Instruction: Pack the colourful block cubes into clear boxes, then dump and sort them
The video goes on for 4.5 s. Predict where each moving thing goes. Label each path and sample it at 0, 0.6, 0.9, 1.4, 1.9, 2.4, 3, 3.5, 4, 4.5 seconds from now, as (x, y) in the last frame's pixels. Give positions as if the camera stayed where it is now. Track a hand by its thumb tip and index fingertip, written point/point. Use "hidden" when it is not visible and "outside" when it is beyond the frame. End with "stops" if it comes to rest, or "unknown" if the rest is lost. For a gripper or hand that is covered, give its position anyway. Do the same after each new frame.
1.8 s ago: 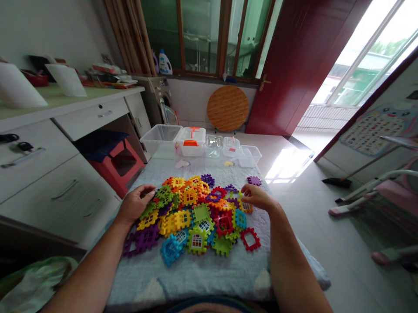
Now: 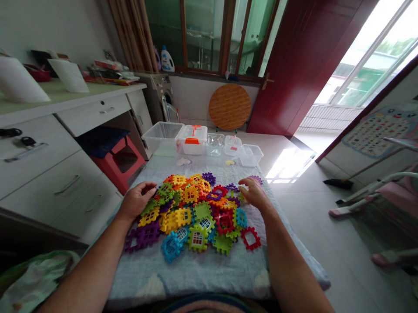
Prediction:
orange block: hidden hidden hidden hidden hidden (219, 204) (221, 197) (199, 189) (204, 182) (238, 179)
right hand: (240, 188)/(237, 185) (213, 195)/(211, 188) (191, 205)/(192, 197) (203, 196)/(195, 192) (212, 201)/(216, 197) (216, 193)/(218, 191) (222, 202)/(218, 193) (202, 196)/(198, 185) (204, 190)/(202, 181) (241, 185)/(237, 177)

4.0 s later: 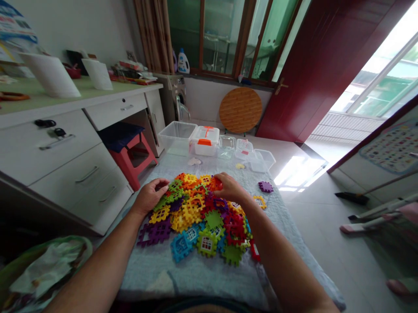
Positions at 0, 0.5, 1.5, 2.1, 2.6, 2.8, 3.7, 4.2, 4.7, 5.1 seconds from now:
orange block: (215, 184) (248, 184) (251, 185) stops
left hand: (169, 187)/(169, 184) (169, 187)/(169, 184) (169, 187)/(168, 184) (169, 187)/(168, 184) (169, 187)/(169, 184) (169, 187)/(169, 184) (168, 187)/(169, 184) (171, 184)/(170, 179) (183, 184)/(183, 173) (177, 184)/(181, 175)
right hand: (215, 192)/(213, 183) (250, 190)/(247, 181) (256, 179)/(252, 170) (252, 191)/(248, 183) (229, 195)/(226, 183) (224, 196)/(221, 187) (203, 202)/(198, 195) (237, 193)/(233, 186) (233, 197)/(228, 190) (227, 202)/(227, 195)

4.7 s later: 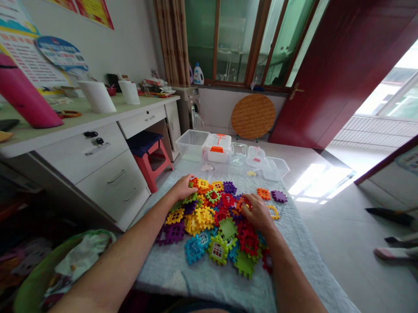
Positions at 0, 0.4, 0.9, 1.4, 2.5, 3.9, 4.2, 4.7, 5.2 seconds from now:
red-orange block: hidden hidden hidden (217, 208) (232, 205) (231, 210) (233, 208) (263, 189) (264, 191)
left hand: (197, 190)/(196, 179) (191, 189)/(195, 180) (195, 186)/(195, 187) (204, 195)/(210, 185) (234, 215)/(230, 202) (187, 192)/(183, 188) (181, 189)/(181, 191) stops
right hand: (245, 205)/(240, 198) (238, 210)/(239, 202) (241, 208)/(240, 197) (241, 209)/(239, 199) (237, 212)/(235, 198) (233, 217)/(224, 201) (234, 215)/(228, 197) (265, 195)/(260, 182) (265, 197)/(260, 181)

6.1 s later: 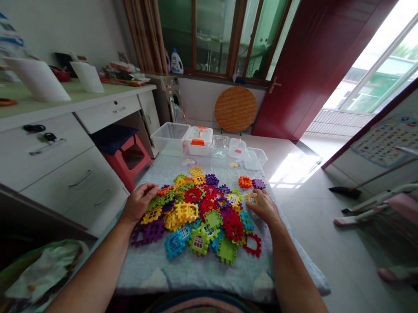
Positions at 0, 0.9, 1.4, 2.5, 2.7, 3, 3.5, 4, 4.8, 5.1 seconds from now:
yellow window block: (251, 199) (252, 200) (253, 201) (250, 198) (249, 199) (250, 200) (250, 190) (231, 180) stops
right hand: (249, 201)/(252, 192) (252, 199)/(251, 195) (253, 207)/(249, 198) (255, 199)/(254, 190) (251, 206)/(250, 195) (247, 205)/(249, 197) (249, 195)/(248, 184) (229, 187)/(229, 177) (232, 182)/(229, 173) (233, 181)/(231, 173)

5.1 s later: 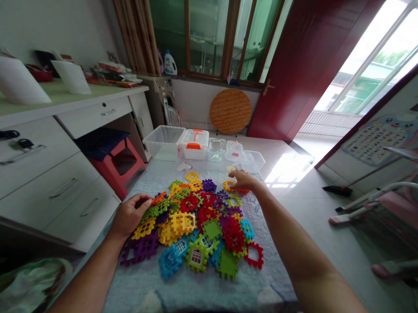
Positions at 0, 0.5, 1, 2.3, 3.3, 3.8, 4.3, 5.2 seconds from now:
dark purple block: (208, 185) (208, 185) (208, 185) (211, 186) (215, 176) (212, 186) (213, 186) (217, 185)
left hand: (152, 200)/(151, 200) (152, 200)/(152, 200) (153, 198)/(151, 197) (204, 194)/(206, 187) (212, 183)/(214, 177) (206, 194)/(212, 184) (208, 194)/(209, 187) (214, 191)/(214, 185)
right hand: (232, 186)/(229, 178) (231, 189)/(227, 179) (247, 195)/(243, 192) (237, 203)/(234, 202) (235, 206)/(234, 204) (236, 206)/(234, 202) (235, 206)/(232, 199) (236, 206)/(231, 199)

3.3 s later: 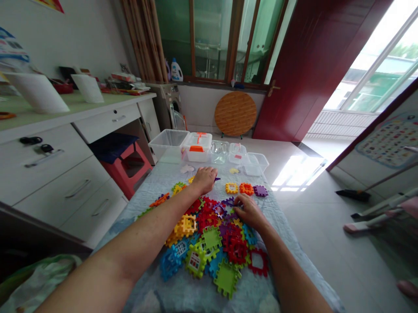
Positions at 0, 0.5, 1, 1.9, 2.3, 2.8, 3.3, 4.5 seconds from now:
dark purple block: (216, 178) (214, 189) stops
left hand: (213, 185)/(215, 179) (208, 197)/(214, 186) (210, 197)/(211, 190) (216, 194)/(216, 188) (203, 183)/(202, 175) (197, 191)/(197, 178) (199, 180)/(199, 177) (197, 194)/(200, 191)

